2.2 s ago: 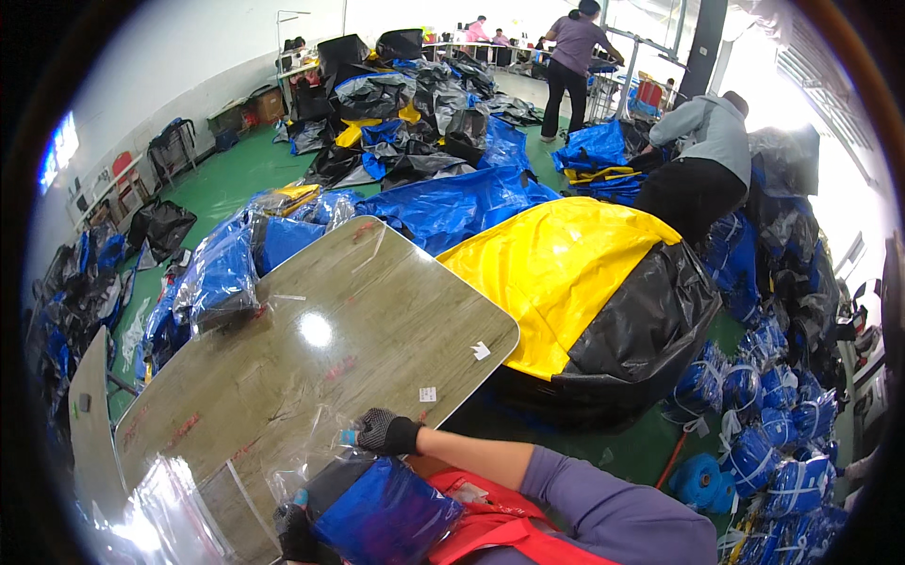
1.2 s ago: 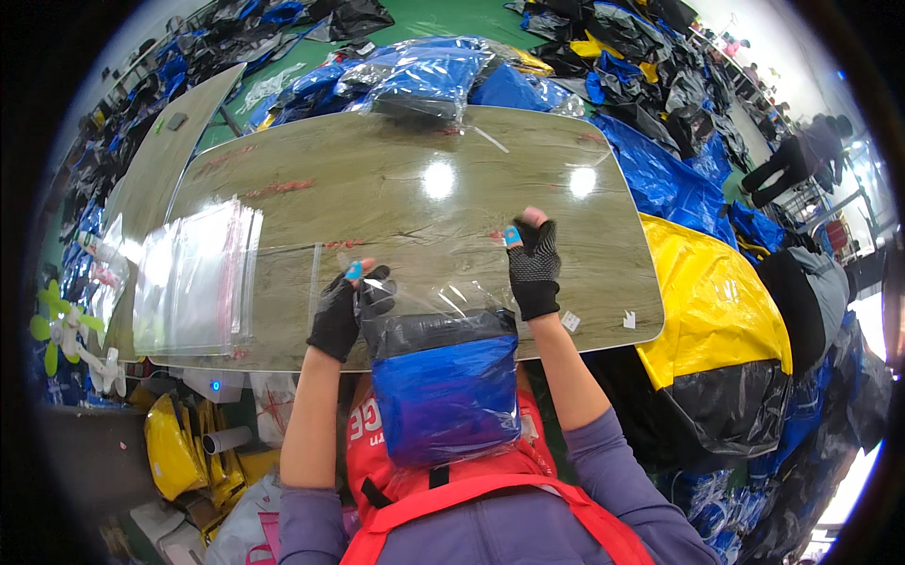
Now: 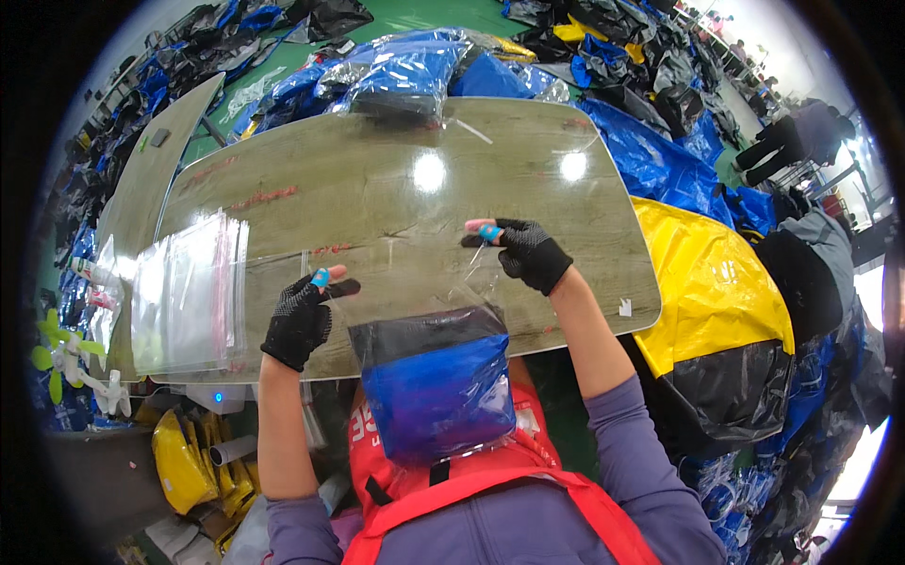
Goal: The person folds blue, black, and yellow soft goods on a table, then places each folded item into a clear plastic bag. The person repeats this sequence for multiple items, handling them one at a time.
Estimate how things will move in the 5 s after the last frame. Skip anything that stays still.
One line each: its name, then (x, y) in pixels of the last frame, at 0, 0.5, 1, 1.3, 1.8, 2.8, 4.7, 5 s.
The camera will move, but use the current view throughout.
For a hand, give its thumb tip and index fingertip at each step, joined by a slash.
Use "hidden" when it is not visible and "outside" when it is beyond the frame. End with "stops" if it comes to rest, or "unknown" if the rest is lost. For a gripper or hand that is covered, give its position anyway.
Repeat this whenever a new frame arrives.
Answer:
folded blue and black item in clear bag: (434, 381) (438, 390) (409, 298) (432, 2) (417, 54) stops
yellow and black tarp bag: (710, 318) (710, 318) (711, 312) (759, 295) (522, 299) (402, 279) (444, 228) (440, 233)
left hand: (321, 275)/(343, 278) (328, 346)/(332, 317) (328, 243)/(347, 234) (380, 85)/(402, 89) (263, 201)/(276, 170) (603, 368)/(617, 307) (235, 138)/(228, 130) (394, 197)/(375, 162)
right hand: (494, 238)/(478, 233) (492, 350)/(475, 321) (675, 337)/(678, 333) (727, 300)/(729, 288) (610, 327)/(615, 304) (514, 165)/(526, 155) (551, 231)/(545, 199) (529, 145)/(538, 107)

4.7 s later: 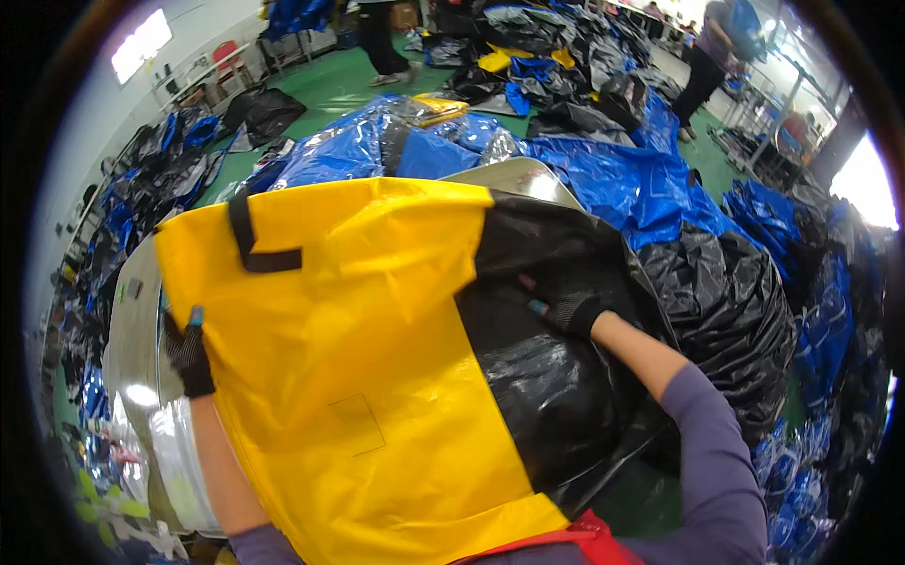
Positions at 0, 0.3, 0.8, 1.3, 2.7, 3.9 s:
yellow and black tarp bag: (424, 367) (420, 379) (442, 427) (463, 441) (438, 395) (488, 406)
left hand: (194, 314)/(186, 301) (365, 345)/(332, 317) (310, 371)/(309, 359) (334, 431)/(313, 388) (279, 527)/(268, 509) (501, 425)/(509, 389)
right hand: (537, 320)/(521, 288) (484, 245)/(481, 198) (523, 381)/(511, 372) (525, 355)/(507, 300) (573, 324)/(577, 311) (582, 427)/(577, 407)

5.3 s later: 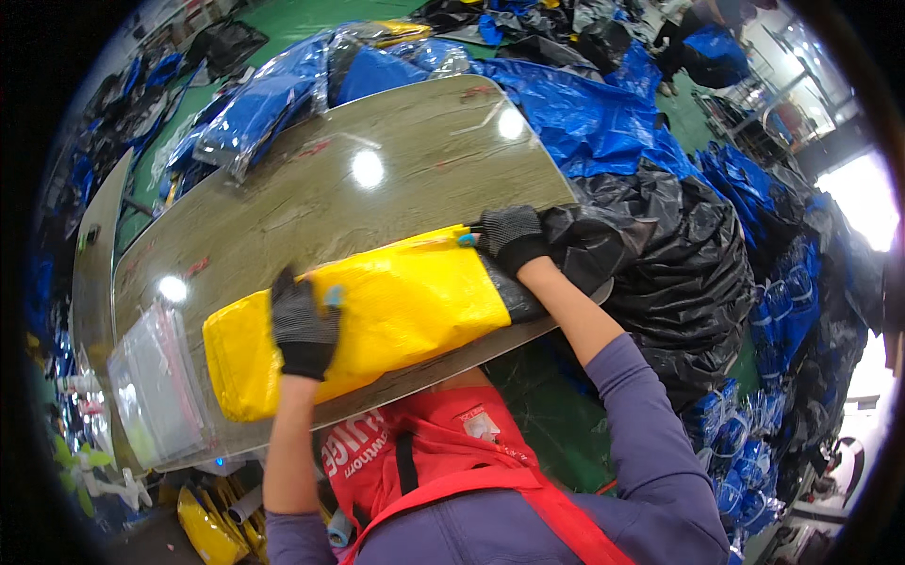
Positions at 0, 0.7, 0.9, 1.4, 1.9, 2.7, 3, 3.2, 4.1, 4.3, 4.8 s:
yellow and black tarp bag: (410, 304) (421, 297) (416, 297) (391, 316) (379, 327) (358, 315) (363, 311) (354, 311) (361, 310) (408, 293) (432, 307)
left hand: (349, 314)/(324, 277) (525, 288)/(504, 234) (520, 294)/(498, 240) (521, 310)/(498, 267) (526, 319)/(512, 274) (400, 321)/(399, 273) (351, 317)/(349, 277) (257, 331)/(231, 301) (283, 295)/(291, 274) (447, 242)/(423, 234) (473, 302)/(468, 245)
right hand: (466, 238)/(486, 231) (618, 248)/(636, 234) (593, 260)/(604, 244) (555, 236)/(562, 214) (488, 290)/(504, 246) (443, 277)/(453, 240) (380, 309)/(386, 256) (341, 307)/(345, 261) (342, 355)/(337, 338) (349, 362)/(341, 350) (437, 402)/(426, 384)

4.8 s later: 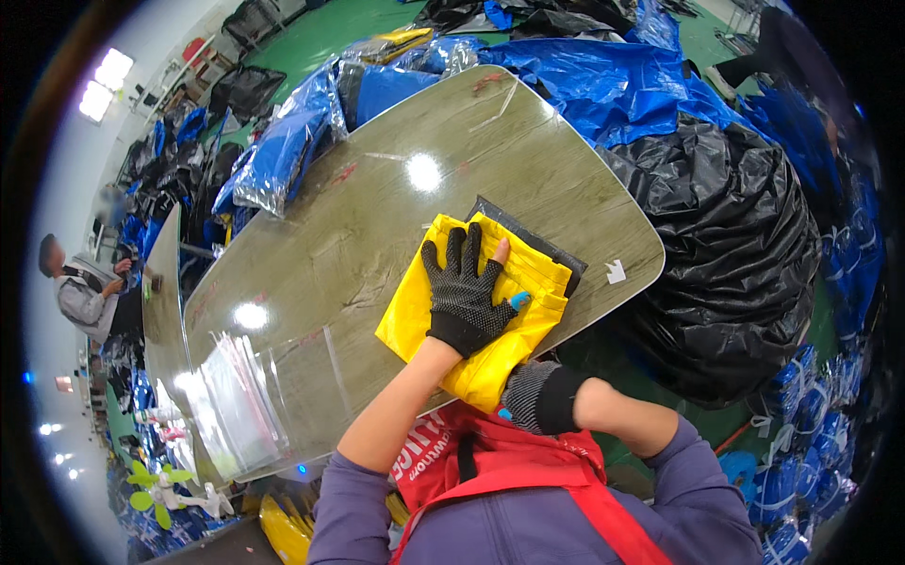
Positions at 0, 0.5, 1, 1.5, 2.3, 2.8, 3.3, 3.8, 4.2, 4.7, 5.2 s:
yellow and black tarp bag: (477, 308) (510, 354) (472, 300) (472, 346) (411, 442) (421, 435) (425, 433) (428, 442) (453, 436) (453, 435) (437, 428)
clear plastic bag: (300, 388) (300, 388) (278, 414) (275, 385) (282, 391) (295, 367) (306, 359) (310, 385) (352, 363) (368, 357) (374, 373)
left hand: (519, 298)/(504, 240) (469, 293)/(478, 266) (345, 385)/(331, 371) (371, 371)/(361, 368) (363, 417)/(356, 410) (369, 417)/(355, 399) (347, 407)/(337, 397) (365, 440)/(370, 429) (383, 452)/(393, 436) (382, 437)/(383, 432) (391, 418)/(390, 401)
right hand: (490, 402)/(481, 384) (567, 320)/(560, 287) (523, 303)/(512, 275) (511, 316)/(498, 287) (412, 328)/(418, 340) (419, 361)/(432, 354) (454, 358)/(457, 349) (452, 381)/(465, 379) (470, 422)/(468, 401) (487, 421)/(489, 407) (463, 425)/(458, 377)

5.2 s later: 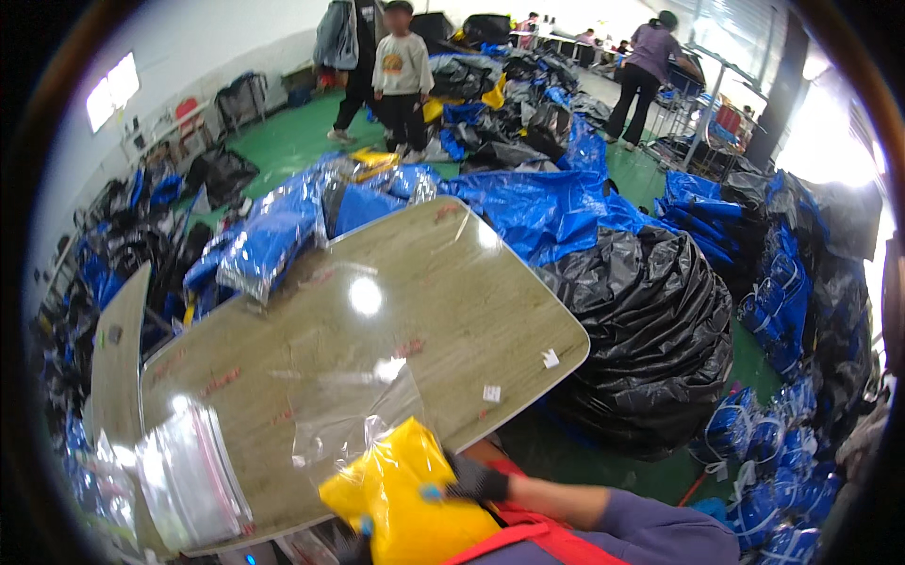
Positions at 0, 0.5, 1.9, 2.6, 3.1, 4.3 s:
yellow and black tarp bag: (407, 501) (411, 508) (419, 499) (417, 510) (407, 509) (401, 475)
clear plastic bag: (365, 431) (374, 445) (383, 460) (399, 485) (403, 503) (410, 490)
left hand: (362, 494)/(358, 481) (374, 524)/(364, 503) (391, 533)/(378, 503) (395, 548)/(384, 518) (370, 535)/(371, 512) (340, 477)/(294, 437)
right hand: (434, 492)/(423, 456) (477, 510)/(467, 493) (460, 491)/(440, 459) (462, 489)/(442, 470) (439, 489)/(423, 467) (429, 428)/(418, 362)

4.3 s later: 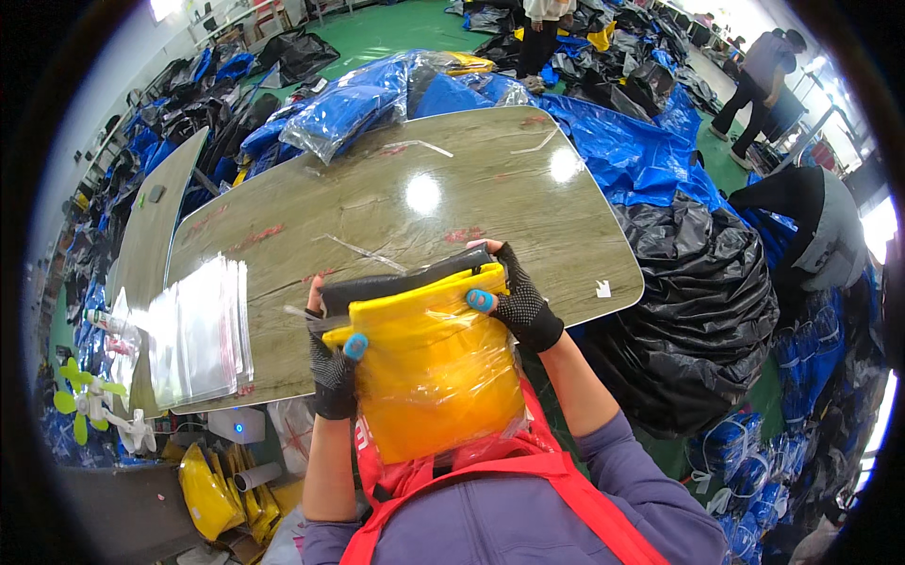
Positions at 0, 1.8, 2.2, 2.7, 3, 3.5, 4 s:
yellow and black tarp bag: (427, 356) (419, 399) (431, 392) (437, 347) (442, 348) (432, 344) (425, 344)
clear plastic bag: (431, 374) (413, 362) (422, 368) (428, 327) (432, 326) (422, 320) (418, 327)
left hand: (361, 343)/(324, 293) (350, 334)/(362, 325) (355, 314)/(361, 314) (337, 265)/(347, 263) (326, 259)/(344, 258) (325, 264)/(335, 260) (336, 266)/(343, 260)
right hand: (475, 309)/(481, 240) (444, 256)/(396, 278) (438, 278)/(443, 280) (446, 182)/(439, 195) (390, 205)/(373, 180) (428, 121)/(424, 125) (347, 256)/(349, 247)

